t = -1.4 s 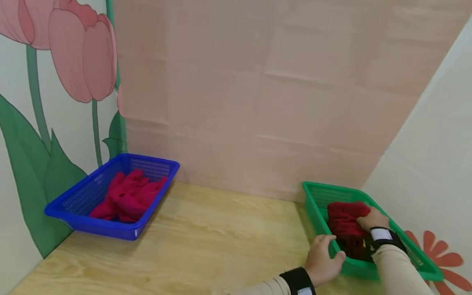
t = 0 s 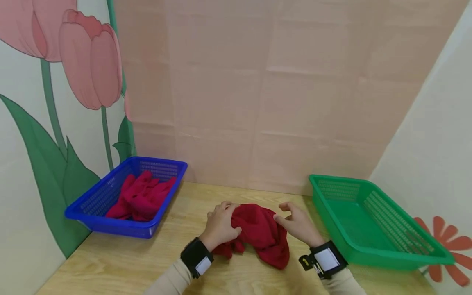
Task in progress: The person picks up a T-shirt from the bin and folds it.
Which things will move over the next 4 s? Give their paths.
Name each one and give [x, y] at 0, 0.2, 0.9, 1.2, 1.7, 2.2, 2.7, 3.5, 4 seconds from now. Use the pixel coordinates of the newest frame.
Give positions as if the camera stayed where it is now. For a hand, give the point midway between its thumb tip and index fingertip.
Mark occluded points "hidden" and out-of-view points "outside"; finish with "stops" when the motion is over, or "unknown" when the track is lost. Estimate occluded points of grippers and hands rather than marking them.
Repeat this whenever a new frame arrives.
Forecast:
dark red T-shirt with round print: hidden [256, 230] [250, 229] [261, 235] [258, 248] [255, 248] [257, 237] [252, 236] [271, 250]

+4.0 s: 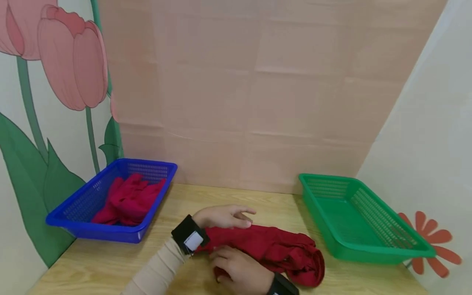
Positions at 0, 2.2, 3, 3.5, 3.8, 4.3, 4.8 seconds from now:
dark red T-shirt with round print: [264, 250] [234, 250] [231, 248] [247, 260] [251, 260] [249, 257] [251, 265]
right hand: [231, 269] [292, 217] [275, 223] [298, 208] [298, 218] [313, 237] [323, 238]

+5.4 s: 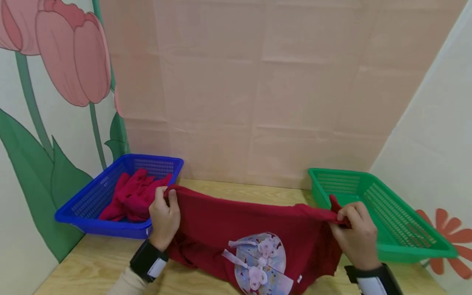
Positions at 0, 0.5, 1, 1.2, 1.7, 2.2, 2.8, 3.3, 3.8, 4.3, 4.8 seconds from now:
dark red T-shirt with round print: [254, 242] [252, 222] [248, 223] [248, 223] [249, 220] [248, 219] [245, 216] [245, 215] [246, 217] [245, 216] [250, 214]
left hand: [184, 187] [218, 163] [217, 248] [218, 243] [214, 231] [208, 209] [218, 219] [204, 217] [204, 201] [202, 205] [195, 196]
right hand: [348, 215] [308, 171] [301, 254] [305, 264] [315, 247] [319, 216] [292, 250] [322, 222] [303, 252] [315, 238] [349, 206]

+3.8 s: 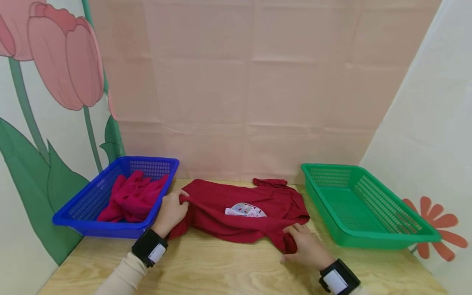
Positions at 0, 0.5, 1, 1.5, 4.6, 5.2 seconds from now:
dark red T-shirt with round print: [240, 213] [239, 212] [244, 210] [241, 240] [241, 237] [238, 230]
left hand: [199, 199] [197, 203] [190, 194] [199, 237] [181, 242] [199, 210]
right hand: [294, 244] [306, 231] [336, 199] [291, 286] [329, 252] [300, 202]

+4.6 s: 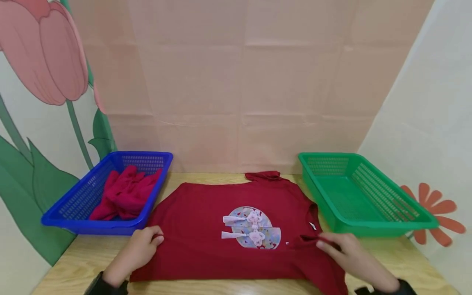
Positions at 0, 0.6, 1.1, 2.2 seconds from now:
dark red T-shirt with round print: [237, 231] [235, 223] [229, 224] hidden
left hand: [176, 238] [194, 205] [282, 201] unknown
right hand: [326, 244] [297, 194] [329, 257] unknown

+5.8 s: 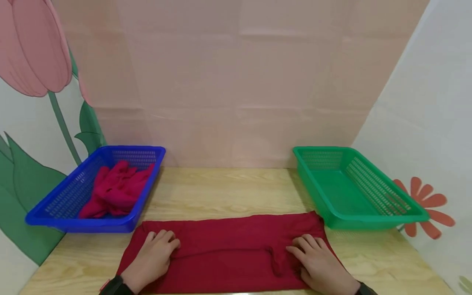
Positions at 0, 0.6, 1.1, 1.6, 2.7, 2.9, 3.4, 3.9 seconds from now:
dark red T-shirt with round print: [230, 253] [233, 253] [228, 253] [225, 251] [233, 250] [230, 246] [227, 240] [234, 235]
left hand: [184, 252] [184, 252] [219, 256] [292, 270] [207, 251] [207, 253] [213, 263] unknown
right hand: [306, 258] [302, 271] [317, 276] [331, 271] [293, 238] [285, 227] [272, 209] [256, 213]

